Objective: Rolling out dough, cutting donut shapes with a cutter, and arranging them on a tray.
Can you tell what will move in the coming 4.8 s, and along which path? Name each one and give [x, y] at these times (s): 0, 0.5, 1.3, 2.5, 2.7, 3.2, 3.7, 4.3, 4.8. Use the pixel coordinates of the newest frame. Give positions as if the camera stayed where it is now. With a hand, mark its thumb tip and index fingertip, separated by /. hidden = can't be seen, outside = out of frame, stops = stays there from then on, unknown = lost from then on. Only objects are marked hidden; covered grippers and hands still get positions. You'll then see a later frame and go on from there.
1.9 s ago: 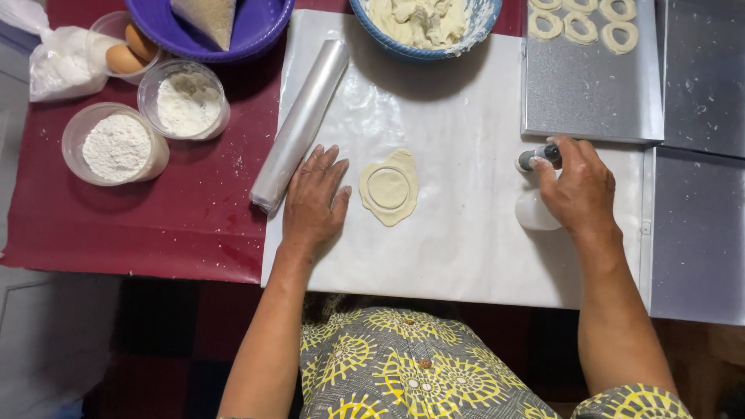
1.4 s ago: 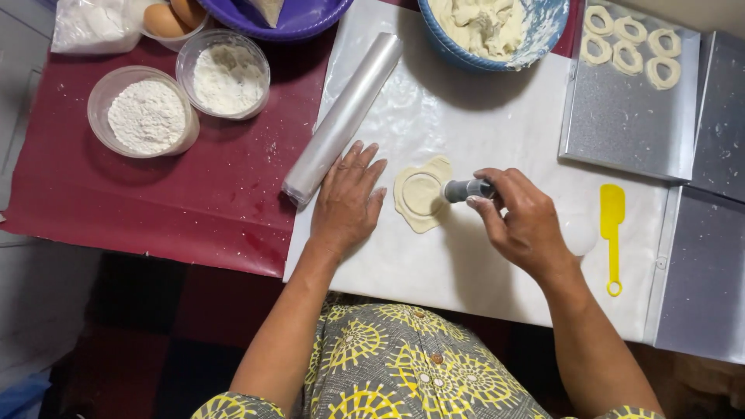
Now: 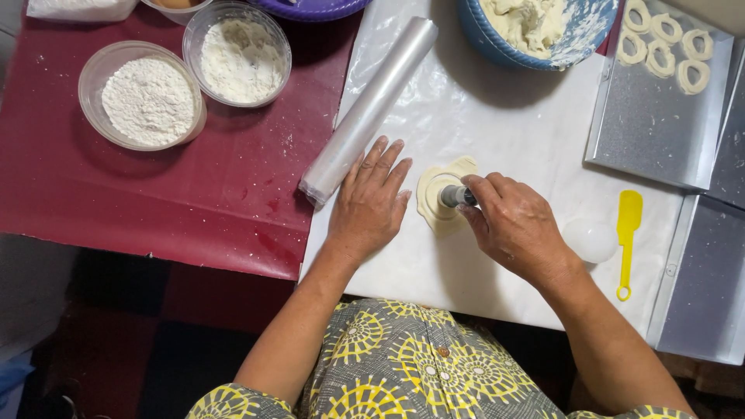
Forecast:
small grey cylindrical cutter: [459, 196] [457, 197] [458, 198] [456, 197] [456, 196] [455, 197] [458, 197] [500, 195] [566, 201]
right hand: [465, 209]/[467, 184] [465, 209]/[472, 192] [463, 207]/[475, 197] [463, 209]/[463, 189] [464, 209]/[464, 189] [466, 210]/[456, 193] [461, 205]/[465, 190] [499, 199]/[508, 181] [562, 207]/[577, 190]

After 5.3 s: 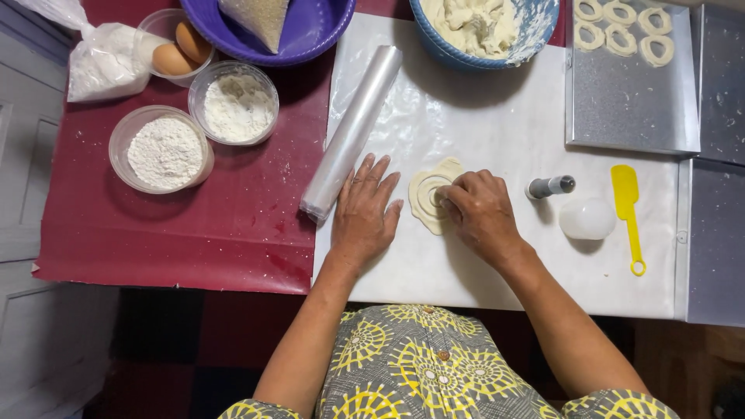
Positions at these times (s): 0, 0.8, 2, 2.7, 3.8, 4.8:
dough trimmings: hidden hidden [437, 229] [437, 228] [437, 221] [406, 239]
left hand: [399, 203]/[396, 177] [396, 204]/[395, 178] [413, 189]/[412, 165] [423, 179]/[418, 178] [419, 230]/[415, 200] [394, 250]/[413, 209]
right hand: [446, 200]/[443, 195] [442, 208]/[447, 201] [458, 179]/[451, 152] [459, 178]/[462, 171] [456, 230]/[464, 219] [415, 252]/[413, 233]

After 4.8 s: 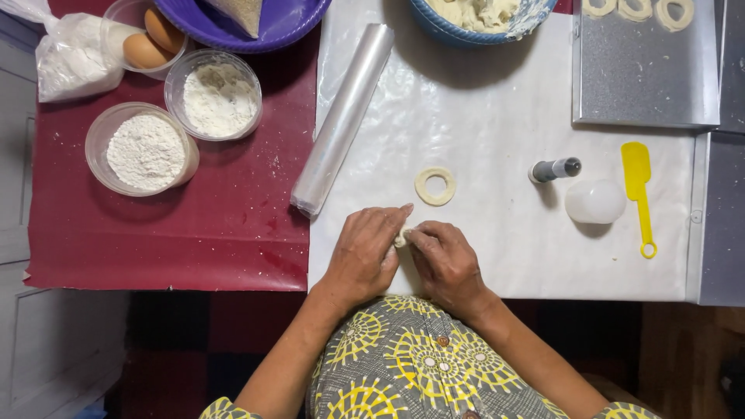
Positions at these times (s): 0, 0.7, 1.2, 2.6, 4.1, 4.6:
donut-shaped dough piece: [434, 185] [434, 185] [441, 190] [440, 194] [447, 196] [445, 198]
left hand: [391, 248]/[409, 206] [389, 248]/[392, 221] [430, 183]/[439, 161] [439, 183]/[433, 178] [444, 185]/[440, 182] [444, 185]/[443, 179]
right hand: [414, 249]/[411, 231] [455, 221]/[447, 206] [456, 191]/[456, 172] [451, 185]/[453, 178] [462, 191]/[464, 173] [457, 203]/[458, 196]

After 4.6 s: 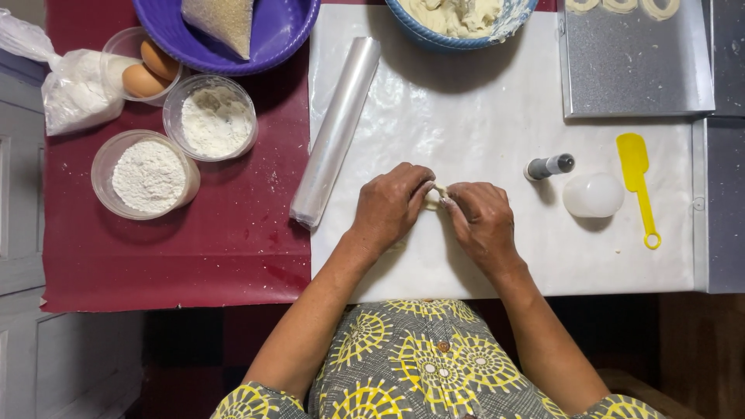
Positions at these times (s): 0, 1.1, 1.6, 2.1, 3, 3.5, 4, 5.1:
donut-shaped dough piece: [435, 197] [530, 190] [631, 81] [589, 42] [566, 48] [574, 62] [553, 63] [545, 66]
left hand: [431, 184]/[429, 179] [521, 181]/[528, 160] [625, 69]/[630, 51] [600, 21]/[601, 9] [567, 41]/[583, 21] [581, 53]/[596, 24] [553, 47]/[565, 25] [540, 59]/[541, 57]
right hand: [446, 201]/[446, 194] [542, 199]/[541, 184] [655, 77]/[647, 73] [598, 36]/[598, 35] [573, 49]/[572, 46] [579, 57]/[576, 57] [562, 58]/[565, 54] [555, 55]/[567, 49]

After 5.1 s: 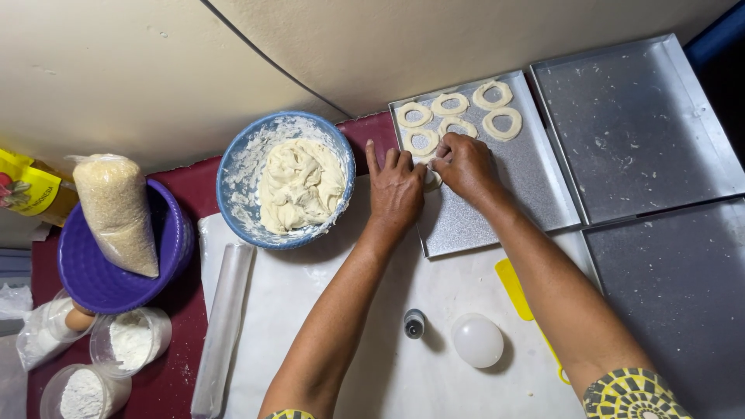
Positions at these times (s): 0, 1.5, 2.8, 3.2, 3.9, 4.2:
donut-shaped dough piece: [431, 175] [429, 166] [403, 180] stops
dough trimmings: hidden hidden outside outside [249, 401] hidden
left hand: [416, 177]/[419, 173] [413, 173]/[419, 156] [260, 393]/[267, 374] [265, 406]/[266, 387] [270, 381]/[294, 357] [252, 339]/[264, 353]
right hand: [433, 164]/[441, 155] [443, 171]/[444, 146] [348, 397]/[340, 384] outside/[282, 400] [288, 416]/[261, 386] [296, 336]/[285, 324]

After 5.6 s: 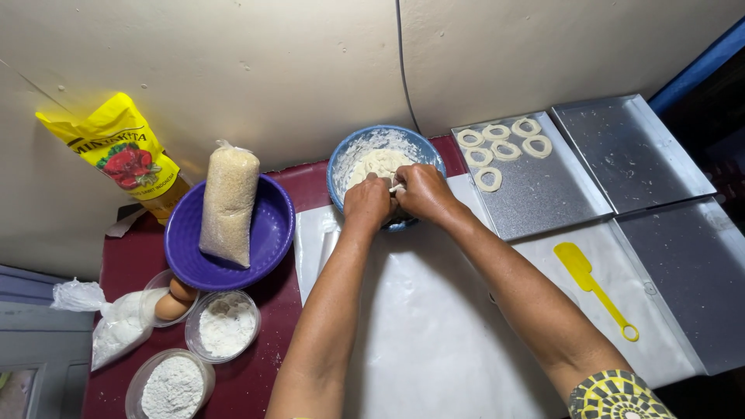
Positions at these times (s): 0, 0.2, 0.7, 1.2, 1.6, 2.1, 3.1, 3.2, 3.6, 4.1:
small lump of dough: hidden hidden hidden [403, 189] [410, 160] [419, 170] [402, 275] [412, 289] [398, 305] hidden
left hand: [391, 202]/[386, 187] [389, 195]/[384, 189] [385, 196]/[383, 191] [382, 197]/[380, 190] [388, 199]/[380, 190] [376, 192]/[382, 191] [389, 247]/[400, 233] [402, 261]/[412, 242] [381, 278]/[396, 268] [390, 306]/[427, 273]
right hand: [404, 192]/[400, 185] [401, 199]/[394, 184] [403, 201]/[406, 197] [403, 201]/[402, 185] [407, 174]/[401, 172] [426, 172]/[418, 166] [409, 247]/[411, 240] [417, 238]/[419, 235] [396, 313]/[400, 296] [395, 306]/[406, 250]

